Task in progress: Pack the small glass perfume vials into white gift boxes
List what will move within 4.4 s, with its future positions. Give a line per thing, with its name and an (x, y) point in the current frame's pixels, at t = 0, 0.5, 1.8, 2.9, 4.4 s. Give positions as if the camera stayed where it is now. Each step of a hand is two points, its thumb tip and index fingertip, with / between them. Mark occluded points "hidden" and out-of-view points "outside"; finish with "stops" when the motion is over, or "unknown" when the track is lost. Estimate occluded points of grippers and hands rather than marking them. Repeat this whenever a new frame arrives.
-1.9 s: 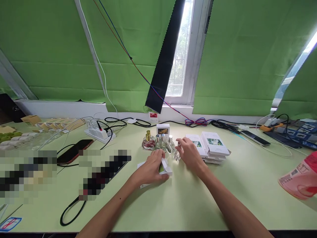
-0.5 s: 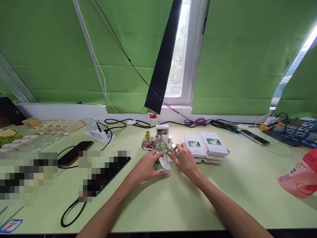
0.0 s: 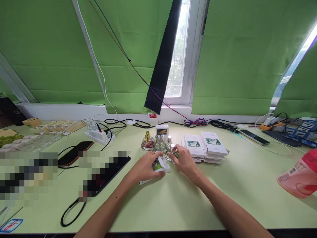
left hand: (164, 173)/(164, 158) (166, 170)/(164, 156) (169, 169)/(167, 154) (170, 168)/(166, 154) (168, 161)/(166, 153)
right hand: (170, 153)/(172, 153) (171, 152)/(172, 148) (173, 148)/(176, 145) (170, 151)/(174, 149) (171, 149)/(175, 147)

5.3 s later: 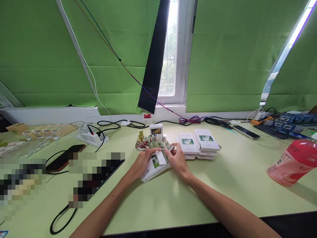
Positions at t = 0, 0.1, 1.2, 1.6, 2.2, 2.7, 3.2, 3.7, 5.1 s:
left hand: (150, 147)/(162, 152) (152, 148)/(162, 151) (158, 153)/(161, 155) stops
right hand: (165, 148)/(170, 147) (165, 148)/(170, 147) (164, 151)/(168, 151) (163, 152)/(168, 151) (163, 151)/(168, 151) (162, 152)/(169, 152) (162, 152)/(168, 153) (161, 152)/(166, 155) (168, 149)/(166, 155)

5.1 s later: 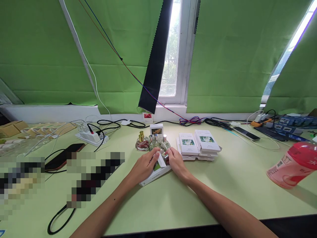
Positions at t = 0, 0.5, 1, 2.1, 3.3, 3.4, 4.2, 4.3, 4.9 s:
right hand: (168, 149)/(166, 155) (168, 150)/(165, 157) (166, 150)/(165, 157) (165, 152)/(165, 159) (164, 149)/(165, 158) (164, 149)/(165, 158) (161, 151)/(163, 159) stops

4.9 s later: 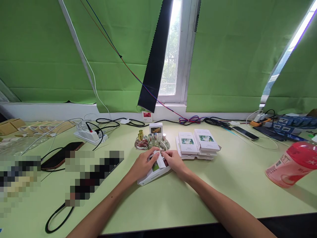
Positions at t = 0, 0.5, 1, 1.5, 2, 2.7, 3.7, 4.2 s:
white gift box with green picture: (155, 169) (155, 169) (155, 170) (155, 169) (155, 165) (156, 160) (159, 159) (159, 158)
left hand: (159, 152)/(161, 152) (160, 152)/(161, 154) (160, 153)/(161, 155) (160, 153)/(160, 156) (155, 149)/(157, 152) (152, 148)/(152, 145) (155, 152)/(151, 146) (158, 154)/(152, 145)
right hand: (159, 152)/(163, 160) (160, 153)/(164, 161) (160, 154)/(166, 162) (160, 154)/(165, 162) (166, 143)/(164, 152) (165, 146)/(168, 142) stops

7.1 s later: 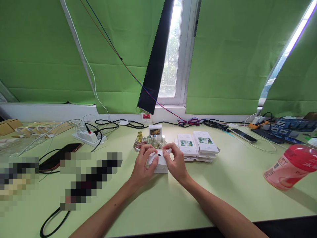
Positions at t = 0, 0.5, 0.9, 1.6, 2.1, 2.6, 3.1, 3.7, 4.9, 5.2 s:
left hand: (155, 156)/(158, 154) (154, 154)/(158, 153) (154, 152)/(156, 150) (152, 152)/(155, 148) (152, 152)/(148, 149) (154, 154)/(155, 152) stops
right hand: (165, 151)/(163, 150) (165, 150)/(163, 150) (165, 150)/(163, 150) (164, 150)/(162, 151) (165, 151)/(164, 149) (165, 149)/(165, 149) (166, 148)/(167, 148) (167, 146)/(169, 149) stops

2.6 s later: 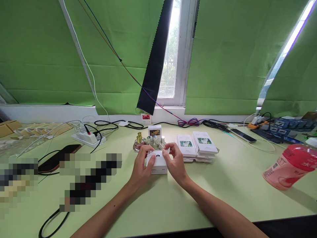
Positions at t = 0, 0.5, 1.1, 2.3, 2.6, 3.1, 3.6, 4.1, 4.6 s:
right hand: (165, 150)/(165, 149) (166, 148)/(166, 149) (167, 147)/(169, 150) (169, 147)/(166, 152) (169, 147)/(166, 153) (168, 146)/(164, 153) (169, 147)/(164, 156) (165, 148)/(163, 157) (161, 152)/(161, 159)

